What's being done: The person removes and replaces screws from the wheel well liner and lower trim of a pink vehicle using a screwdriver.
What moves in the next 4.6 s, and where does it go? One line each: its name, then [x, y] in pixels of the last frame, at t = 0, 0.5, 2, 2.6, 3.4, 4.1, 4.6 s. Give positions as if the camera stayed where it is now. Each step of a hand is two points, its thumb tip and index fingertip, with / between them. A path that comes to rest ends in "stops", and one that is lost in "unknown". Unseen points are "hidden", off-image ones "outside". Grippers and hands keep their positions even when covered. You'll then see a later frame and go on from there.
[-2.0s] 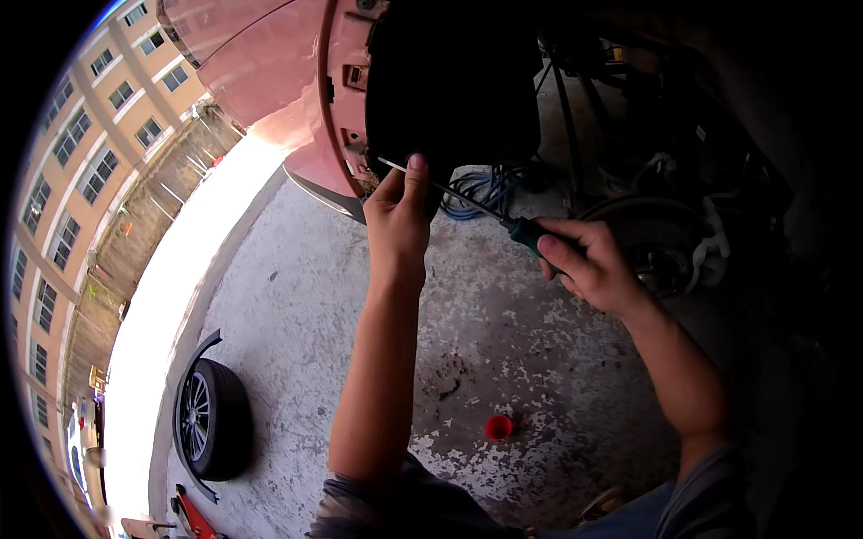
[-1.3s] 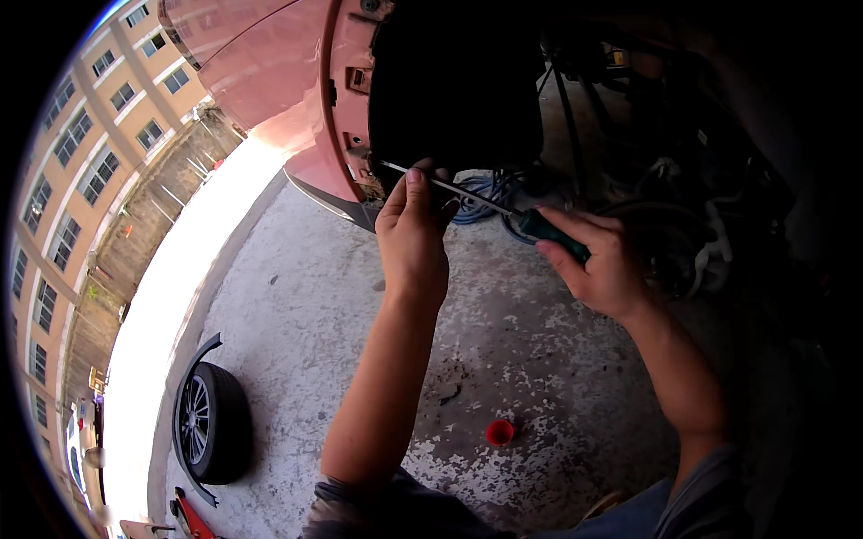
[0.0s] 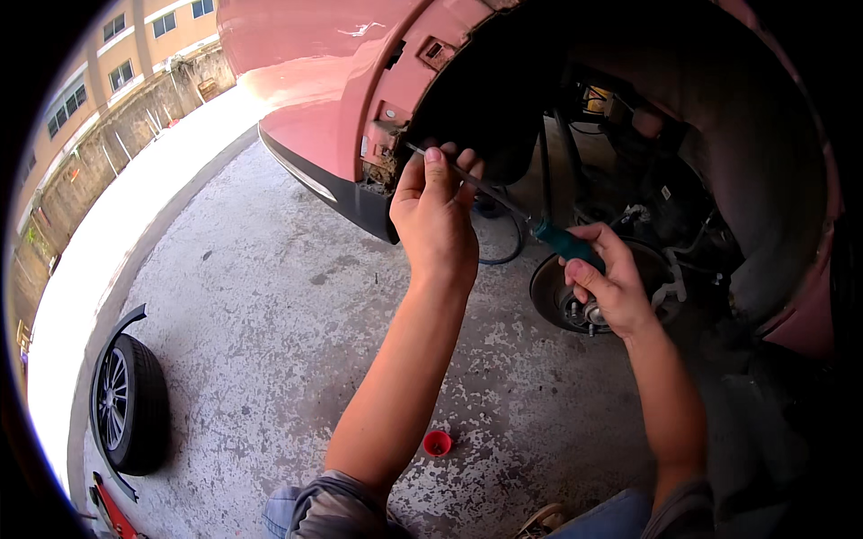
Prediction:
green-handled screwdriver: [519, 216] [523, 235] [542, 231] [541, 237] [526, 219] [529, 226] [517, 245]
left hand: [428, 150]/[441, 143] [421, 157]/[437, 152] [421, 152]/[442, 144] [415, 149]/[438, 141] [412, 146]/[432, 135] [414, 151]/[445, 139] [400, 163]/[433, 152]
right hand: [574, 255]/[571, 238] [604, 247]/[574, 267] [586, 257]/[590, 242] [611, 251]/[585, 242] [574, 271]/[572, 246] [579, 277]/[581, 245] [592, 274]/[553, 272]

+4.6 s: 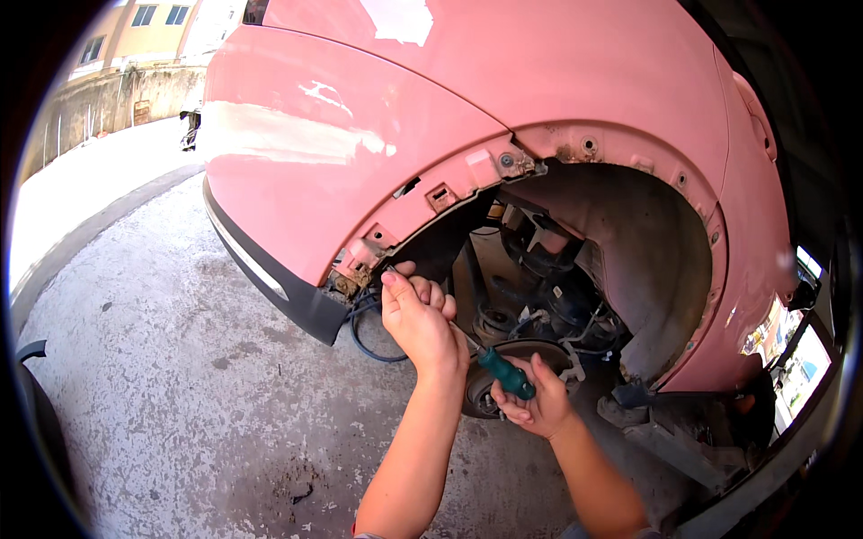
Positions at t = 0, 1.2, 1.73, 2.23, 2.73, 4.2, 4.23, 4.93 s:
green-handled screwdriver: [475, 346] [490, 333] [553, 283] [538, 284] [523, 300] [507, 276] [510, 275] [497, 301]
left hand: [385, 272]/[412, 265] [393, 258]/[407, 251] [515, 211]/[511, 206] [520, 196]/[507, 195] [494, 206]/[488, 210] [480, 191]/[483, 202] [478, 189]/[483, 201] [444, 178]/[448, 175]
right hand: [529, 363]/[494, 364] [526, 376]/[533, 356] [580, 334]/[560, 315] [568, 331]/[546, 315] [559, 339]/[533, 346] [512, 322]/[536, 286] [517, 322]/[539, 285] [548, 319]/[510, 321]

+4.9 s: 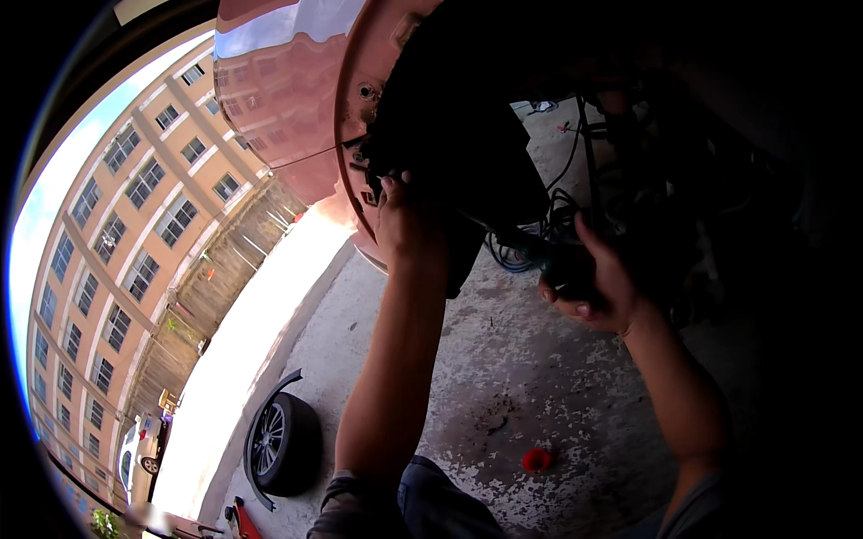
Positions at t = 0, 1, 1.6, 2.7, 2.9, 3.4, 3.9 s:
green-handled screwdriver: [496, 233] [499, 217] [521, 234] [513, 215] [509, 235] [497, 206] [546, 231]
black wheel well liner: [452, 162] [452, 162] [452, 162] [452, 162] [452, 162] [452, 162] [467, 192]
left hand: [381, 179]/[401, 162] [382, 179]/[402, 165] [388, 166]/[405, 144] [376, 160]/[383, 141] [376, 163]/[381, 168] [372, 159]/[377, 138] [457, 205]/[459, 215]
right hand: [567, 227]/[529, 245] [534, 266]/[535, 233] [543, 250]/[545, 216] [552, 234]/[554, 203] [558, 220]/[540, 259] [564, 228]/[556, 205] [613, 246]/[612, 221]

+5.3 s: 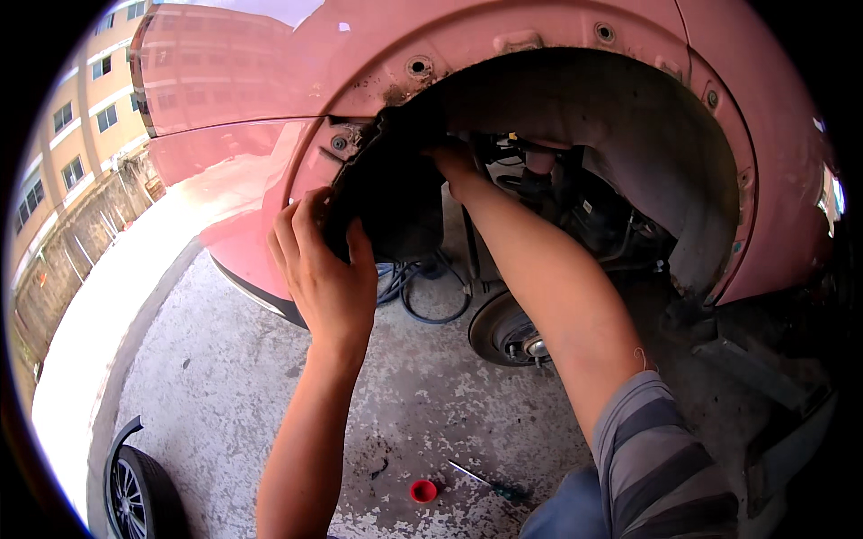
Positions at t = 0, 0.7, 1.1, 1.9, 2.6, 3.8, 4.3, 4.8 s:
black wheel well liner: [394, 195] [397, 204] [427, 208] [380, 234] [357, 243] [408, 229] [378, 258] [351, 284]
left hand: [355, 226]/[330, 192] [354, 215]/[347, 212] [359, 239]/[356, 235] [361, 329]/[300, 345] [319, 339]/[275, 319] [297, 309]/[343, 297] [358, 319]/[366, 304] [367, 338]/[383, 323]
right hand: [424, 149]/[435, 142] [428, 140]/[439, 138] [505, 186]/[515, 169] [353, 185]/[391, 79] [389, 285]/[397, 258] [322, 335]/[337, 311] [350, 329]/[365, 303] [284, 291]/[315, 256]

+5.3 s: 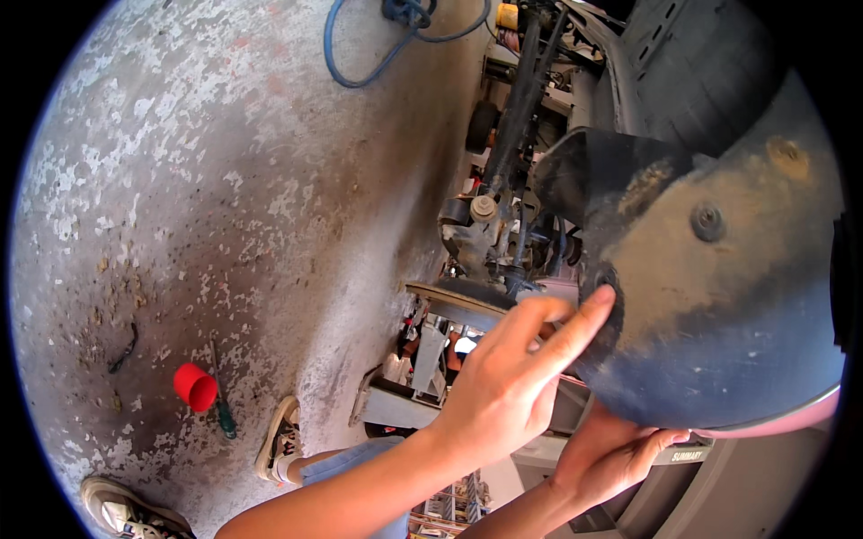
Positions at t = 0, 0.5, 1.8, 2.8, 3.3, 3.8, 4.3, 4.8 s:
green-handled screwdriver: [221, 396] [221, 396] [421, 260] [379, 168] [373, 133] [384, 144] [378, 96] [377, 83]
round black screw fastener: [707, 221] [707, 221] [707, 221] [707, 221] [660, 213] [665, 211] [676, 219] [676, 218]
left hand: [550, 347]/[595, 285] [580, 283]/[604, 234] [736, 109]/[663, 98] [310, 222]/[285, 163] [293, 166]/[259, 75] [254, 139]/[235, 98] outside/[204, 30] unknown
right hand: [685, 437]/[687, 381] [256, 393]/[273, 370] [356, 345]/[363, 309] [570, 176]/[523, 144] [601, 164]/[563, 127] [610, 162]/[546, 138] [641, 157]/[588, 105] [638, 135]/[563, 111]

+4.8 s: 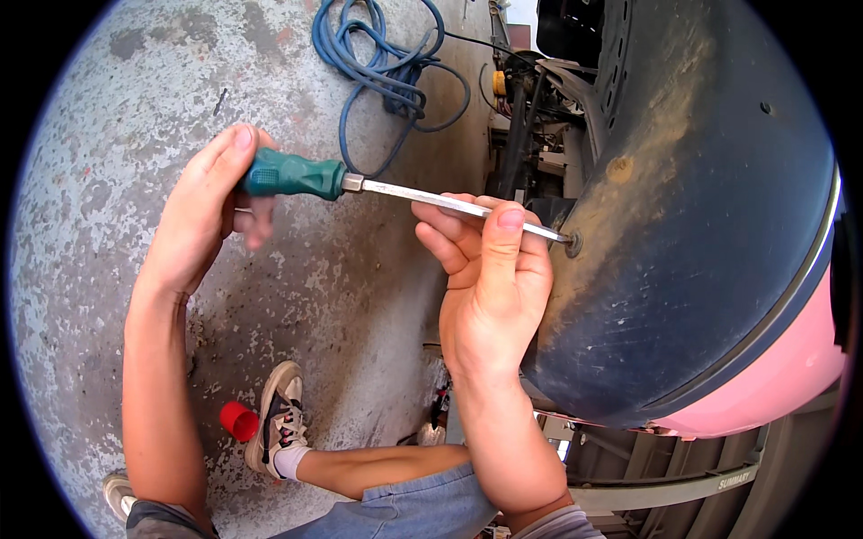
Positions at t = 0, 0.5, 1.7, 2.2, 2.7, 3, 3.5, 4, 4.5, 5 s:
green-handled screwdriver: [384, 189] [376, 183] [374, 187] [378, 186] [377, 171] [369, 166] [371, 163] [374, 164] [373, 161] [368, 171]
left hand: [235, 115]/[271, 138] [233, 103]/[273, 117] [237, 116]/[268, 126] [242, 130]/[267, 136] [242, 114]/[259, 119] [235, 106]/[258, 93] [235, 81]/[262, 86] [238, 80]/[267, 86] [232, 69]/[272, 87] [241, 115]/[268, 121]
right hand: [506, 203]/[472, 200] [515, 204]/[479, 189] [501, 197]/[465, 199] [518, 200]/[475, 187] [522, 195]/[474, 192] [531, 198]/[472, 195] [529, 197]/[479, 185] [538, 199]/[483, 189] [545, 200]/[487, 188] [550, 208]/[495, 191]

